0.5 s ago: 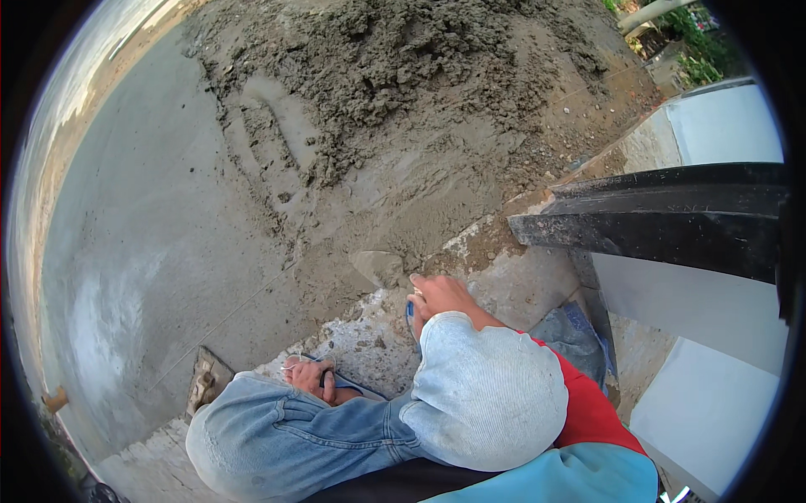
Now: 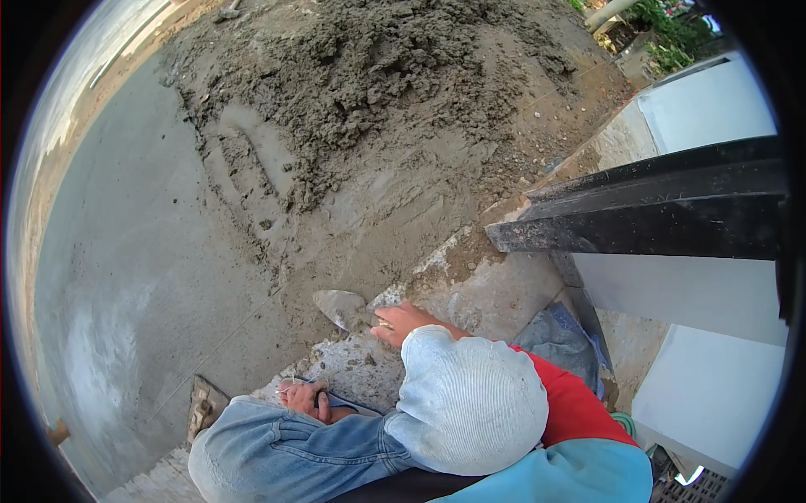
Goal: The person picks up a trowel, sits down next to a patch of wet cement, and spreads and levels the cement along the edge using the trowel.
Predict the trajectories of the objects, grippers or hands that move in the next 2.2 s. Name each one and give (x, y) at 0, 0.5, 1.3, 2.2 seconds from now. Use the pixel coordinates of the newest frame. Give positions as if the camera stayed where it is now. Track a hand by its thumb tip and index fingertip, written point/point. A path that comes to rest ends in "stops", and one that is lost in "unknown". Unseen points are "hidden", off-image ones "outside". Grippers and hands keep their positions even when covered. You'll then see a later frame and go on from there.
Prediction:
pointed metal trowel: (344, 311) (491, 191) (427, 219) (357, 297)
right hand: (383, 314)/(393, 299) (469, 215)/(476, 223) (432, 247)/(442, 257) (385, 311)/(400, 299)

